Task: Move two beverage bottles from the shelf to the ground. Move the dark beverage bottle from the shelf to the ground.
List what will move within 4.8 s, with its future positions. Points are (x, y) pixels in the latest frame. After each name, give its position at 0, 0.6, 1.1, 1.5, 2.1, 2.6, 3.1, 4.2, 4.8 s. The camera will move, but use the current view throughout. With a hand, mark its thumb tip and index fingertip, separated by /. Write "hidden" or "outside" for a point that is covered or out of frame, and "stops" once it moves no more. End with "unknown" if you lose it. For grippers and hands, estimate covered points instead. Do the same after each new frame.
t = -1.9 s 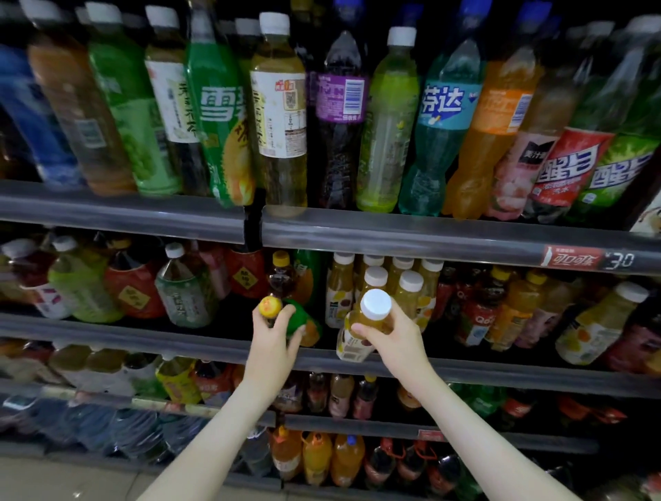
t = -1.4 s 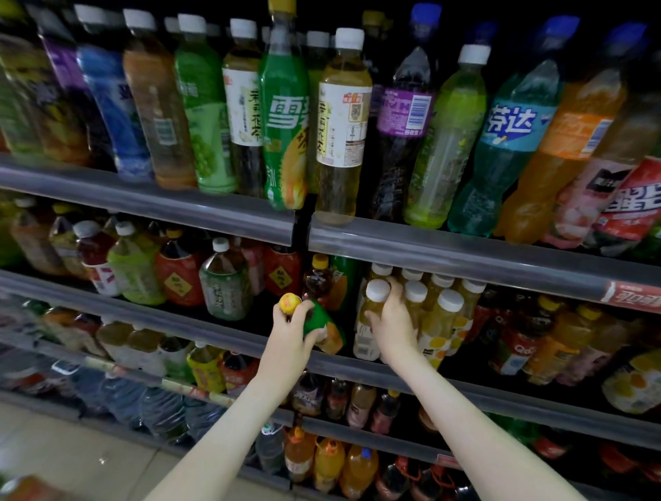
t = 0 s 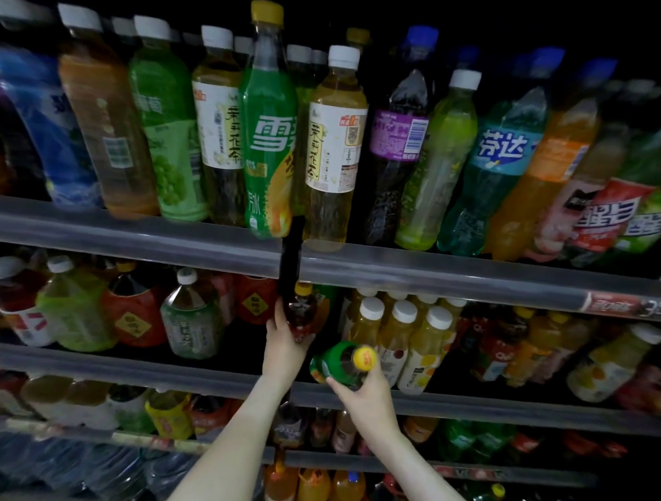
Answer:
small green soda bottle with yellow cap: (341, 364) (320, 328) stops
small dark red juice bottle with yellow cap: (301, 312) (245, 354) (324, 386) (496, 405) (497, 353) (477, 342) (482, 334) stops
yellow juice bottle with white cap: (611, 365) (611, 365) (611, 365) (611, 365) (611, 365) (611, 365) (613, 352) (497, 373) (456, 350)
left hand: (313, 334)/(279, 299) (272, 360)/(232, 341) (342, 416)/(317, 367) (489, 426)/(475, 367) (421, 373)/(442, 328) (418, 373)/(443, 328) (499, 393)/(521, 347) (409, 378)/(426, 343) (421, 382)/(442, 337)
right hand: (326, 376)/(351, 346) (306, 328)/(323, 319) (343, 395)/(334, 348) (475, 421)/(486, 383) (483, 355)/(498, 338) (477, 377)/(481, 319) (603, 366)/(651, 350) (494, 385)/(507, 349) (463, 356)/(471, 319)

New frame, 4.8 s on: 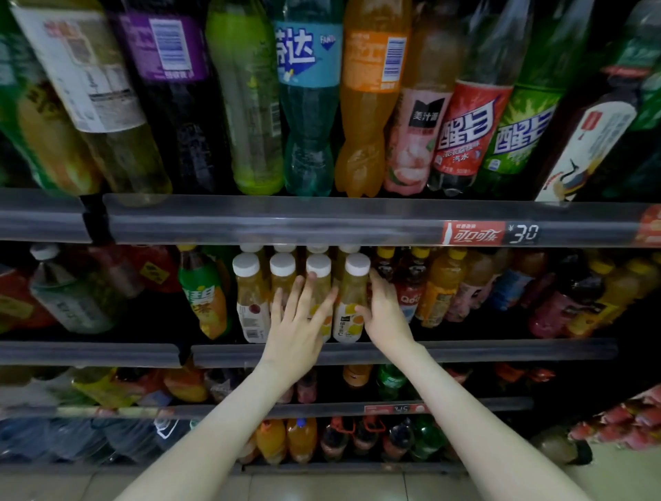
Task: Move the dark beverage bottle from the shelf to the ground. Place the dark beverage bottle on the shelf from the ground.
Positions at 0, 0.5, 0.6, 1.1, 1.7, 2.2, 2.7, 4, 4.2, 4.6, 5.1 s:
dark tea bottle with crane label: (597, 129) (597, 129) (597, 129) (597, 129) (597, 129) (597, 129) (606, 119) outside outside outside outside
left hand: (313, 335)/(329, 288) (413, 351)/(430, 304) (435, 350)/(453, 304) (451, 339)/(458, 293) (496, 331)/(515, 294) (609, 160)/(627, 119) (542, 189)/(549, 123) outside outside outside unknown
right hand: (356, 305)/(365, 266) (461, 320)/(469, 286) (510, 324)/(524, 291) (563, 301)/(574, 265) (581, 304)/(586, 277) (626, 145)/outside (562, 152)/(650, 96) outside outside outside outside

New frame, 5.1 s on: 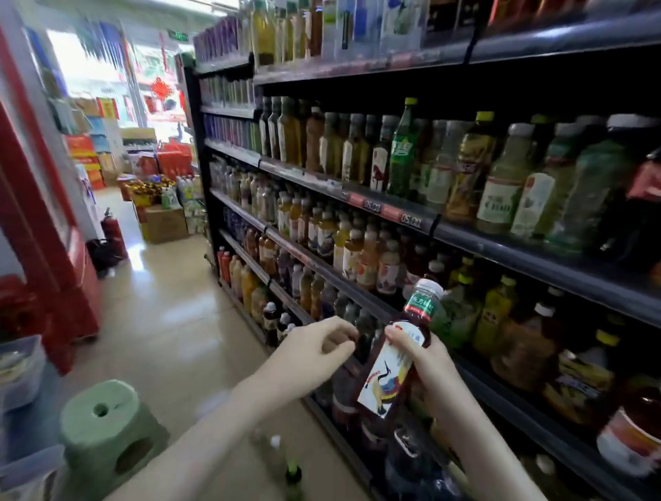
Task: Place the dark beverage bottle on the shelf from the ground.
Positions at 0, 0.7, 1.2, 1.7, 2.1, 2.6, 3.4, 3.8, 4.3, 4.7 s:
dark tea bottle with crane label: (398, 353) (267, 193) (314, 170) (346, 143) (354, 151) (353, 147) (353, 147) (353, 147) (353, 147) (364, 148)
reddish tea bottle with horse label: (381, 157) (381, 157) (381, 157) (381, 157) (381, 157) (383, 155) (377, 162) (365, 150) (361, 148) (367, 153)
left hand: (353, 339)/(361, 332) (259, 203)/(258, 194) (301, 187)/(310, 166) (324, 152)/(331, 135) (338, 158)/(343, 138) (354, 168)/(354, 127) (359, 179)/(366, 142) (355, 175)/(362, 145) (358, 151)/(355, 117) (365, 165)/(369, 131)
right hand: (384, 332)/(388, 330) (254, 179)/(267, 181) (298, 167)/(314, 160) (337, 144)/(358, 130) (347, 150)/(372, 141) (369, 154)/(390, 133) (359, 163)/(379, 150) (350, 151)/(369, 134) (349, 150)/(362, 131) (351, 156)/(371, 139)

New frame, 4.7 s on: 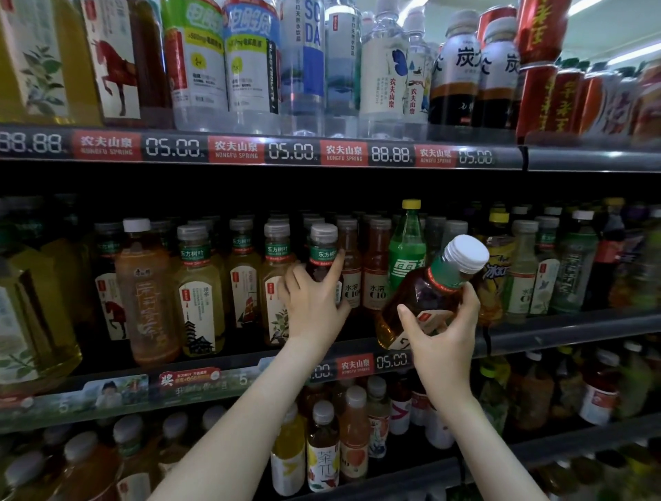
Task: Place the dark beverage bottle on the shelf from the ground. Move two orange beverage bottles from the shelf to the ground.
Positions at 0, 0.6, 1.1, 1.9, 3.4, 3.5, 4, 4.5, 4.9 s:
reddish tea bottle with horse label: (429, 295) (436, 285) (384, 297) (73, 308) (10, 312) (10, 312) hidden hidden hidden
orange tea bottle with white cap: (148, 294) (148, 294) (148, 294) (148, 294) (132, 280) (170, 283) (482, 409) outside outside
left hand: (345, 303)/(339, 250) (334, 309)/(342, 260) (310, 303)/(317, 262) (19, 365)/outside (135, 321)/(109, 278) (184, 342)/(149, 292) (534, 459)/(469, 422) outside outside
right hand: (401, 309)/(452, 275) (409, 298)/(459, 261) (359, 304)/(405, 264) (24, 337)/(83, 284) (38, 311)/(1, 261) (91, 317)/(68, 257) (473, 423)/(543, 329) outside outside

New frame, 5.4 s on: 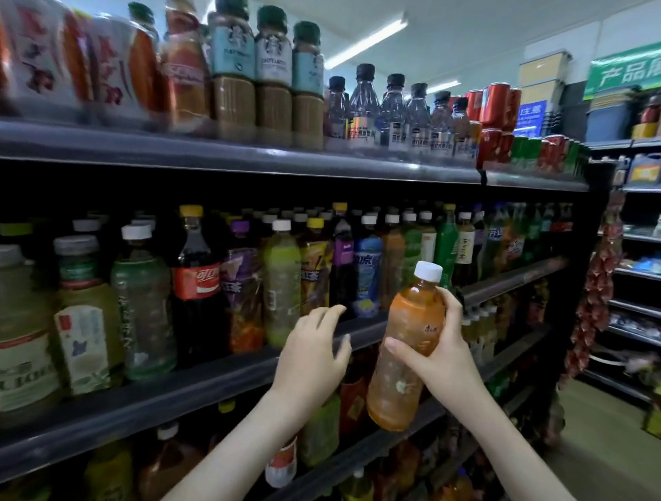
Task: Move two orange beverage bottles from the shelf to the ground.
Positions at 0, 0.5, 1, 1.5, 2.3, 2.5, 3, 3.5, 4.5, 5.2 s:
orange tea bottle with white cap: (407, 346) (450, 271) (451, 257) (440, 271) (459, 273) (465, 274) (481, 277) (457, 343) outside outside
blue drink bottle with white cap: (367, 267) (367, 267) (381, 266) (379, 270) (360, 259) stops
orange tea bottle with white cap: (391, 258) (391, 258) (391, 258) (391, 258) (391, 258) (391, 258) (417, 257) (437, 339) outside outside
left hand: (350, 327)/(343, 293) (382, 267)/(378, 232) (392, 268)/(389, 241) (393, 270)/(391, 243) (413, 249)/(401, 217) (411, 253)/(406, 215) (421, 276)/(432, 245) (453, 353)/(450, 322) outside outside
right hand: (386, 341)/(433, 286) (432, 273)/(460, 234) (432, 262)/(457, 226) (422, 274)/(443, 237) (436, 276)/(462, 237) (441, 277)/(469, 239) (458, 280)/(483, 243) (442, 354)/(442, 321) outside outside

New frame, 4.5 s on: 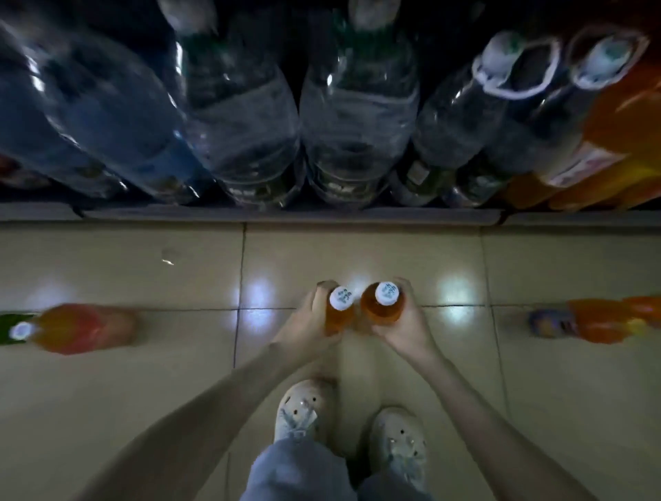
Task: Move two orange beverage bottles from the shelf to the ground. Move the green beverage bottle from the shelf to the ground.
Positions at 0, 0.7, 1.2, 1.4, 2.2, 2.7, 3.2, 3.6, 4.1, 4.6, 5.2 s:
orange tea bottle with white cap: (382, 304) (417, 326) hidden hidden hidden hidden hidden hidden hidden hidden hidden
orange tea bottle with white cap: (338, 309) (348, 332) hidden hidden hidden hidden hidden hidden hidden hidden hidden
left hand: (344, 326)/(338, 293) (347, 274)/(306, 181) unknown
right hand: (365, 328)/(381, 291) (428, 285)/(446, 212) unknown

